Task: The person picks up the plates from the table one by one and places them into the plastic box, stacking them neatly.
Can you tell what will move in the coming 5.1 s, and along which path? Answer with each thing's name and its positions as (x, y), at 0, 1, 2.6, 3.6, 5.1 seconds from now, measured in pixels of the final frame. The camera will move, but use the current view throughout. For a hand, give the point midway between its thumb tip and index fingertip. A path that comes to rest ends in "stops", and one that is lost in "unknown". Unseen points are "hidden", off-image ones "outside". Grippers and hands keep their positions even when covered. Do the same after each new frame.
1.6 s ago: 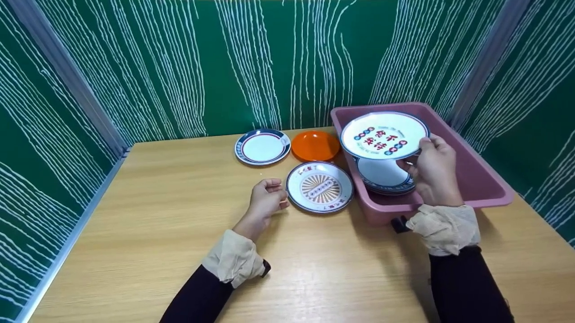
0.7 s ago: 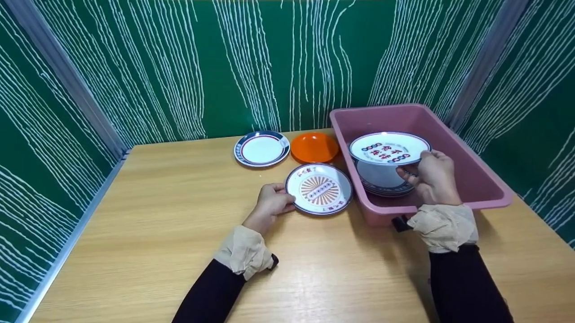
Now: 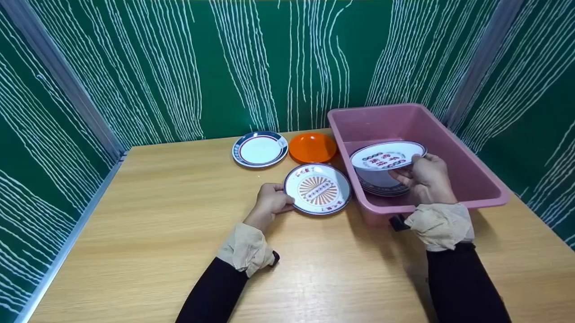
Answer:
white plate with red characters: (387, 156) (385, 165) hidden (395, 169) (395, 169)
white plate with sunburst pattern: (317, 189) (317, 189) (317, 188) (308, 181) (303, 145)
left hand: (303, 193) (304, 194) (302, 190) (294, 172) (282, 148)

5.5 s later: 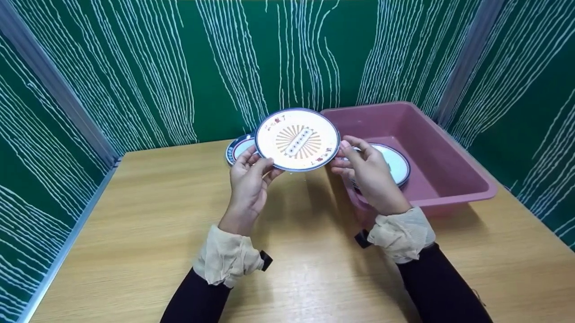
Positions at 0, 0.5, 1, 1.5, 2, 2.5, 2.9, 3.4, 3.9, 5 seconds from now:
white plate with sunburst pattern: (297, 140) (313, 142) (319, 140) (353, 135) (376, 136) (382, 136) (384, 143) (386, 151) (385, 157) (382, 164)
left hand: (277, 149) (292, 155) (292, 152) (262, 156) (254, 165) (253, 168) (258, 167) (256, 166) (255, 169) (241, 171)
right hand: (352, 139) (352, 144) (360, 138) (396, 130) (420, 129) (425, 129) (425, 134) (425, 140) (422, 147) (418, 149)

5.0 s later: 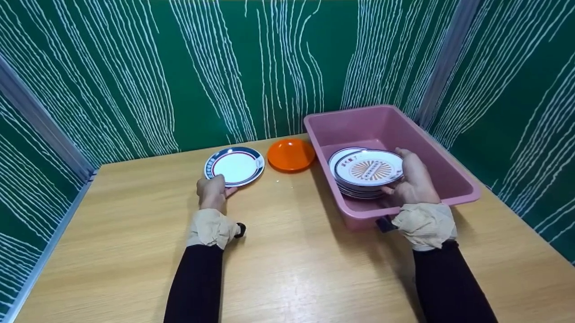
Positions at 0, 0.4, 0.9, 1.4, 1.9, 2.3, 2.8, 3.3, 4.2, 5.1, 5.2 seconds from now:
blue-rimmed plate with red ring: (234, 167) (233, 169) (231, 168) (225, 165) (224, 160) (228, 153) (239, 147) (255, 139) (287, 141) (307, 145) (308, 145)
left hand: (226, 181) (223, 184) (220, 180) (216, 179) (216, 169) (222, 160) (230, 152) (241, 145) (268, 143) (287, 149) (288, 150)
right hand: (404, 152) (404, 150) (405, 148) (402, 150) (405, 146) (406, 144) (410, 137) (394, 134) (370, 138) (360, 144) (360, 144)

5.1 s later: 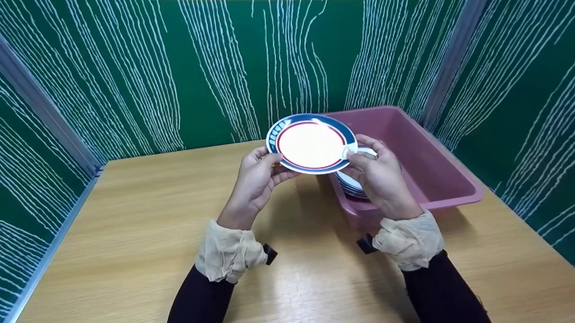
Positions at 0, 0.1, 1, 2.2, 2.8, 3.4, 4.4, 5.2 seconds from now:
blue-rimmed plate with red ring: (311, 144) (312, 144) (345, 144) (375, 159) (375, 165) (374, 167) (365, 168) (365, 168)
left hand: (291, 147) (292, 148) (302, 160) (302, 174) (302, 172) (301, 170) (296, 168) (294, 169)
right hand: (363, 143) (364, 144) (396, 134) (420, 150) (420, 155) (415, 152) (417, 152) (418, 155)

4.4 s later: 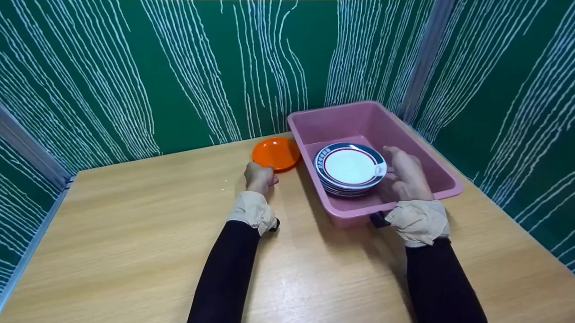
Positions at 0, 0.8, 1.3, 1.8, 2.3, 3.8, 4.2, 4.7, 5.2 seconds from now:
small orange plate: (276, 154) (276, 157) (276, 160) (273, 164) (271, 154) (262, 134) (275, 133) (285, 134) (302, 135)
left hand: (278, 168) (276, 169) (275, 169) (267, 168) (266, 161) (255, 143) (265, 142) (273, 142) (286, 141)
right hand: (397, 146) (399, 150) (399, 149) (398, 150) (400, 150) (381, 140) (370, 136) (354, 135) (347, 133)

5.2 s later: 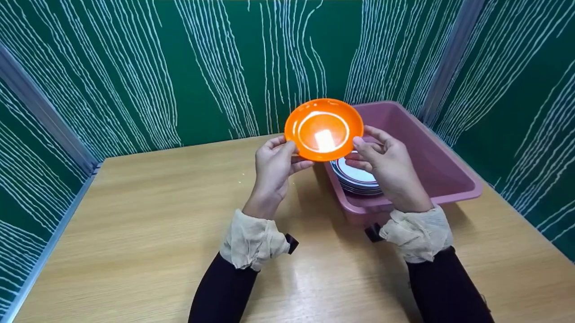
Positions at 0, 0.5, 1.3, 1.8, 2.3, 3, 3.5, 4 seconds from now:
small orange plate: (323, 130) (334, 134) (358, 129) (371, 138) (371, 150) (370, 159) (372, 162) (372, 164)
left hand: (306, 136) (314, 141) (336, 154) (345, 173) stops
right hand: (367, 131) (372, 132) (395, 128) (408, 133) (405, 147) (400, 154) (398, 154) (404, 154)

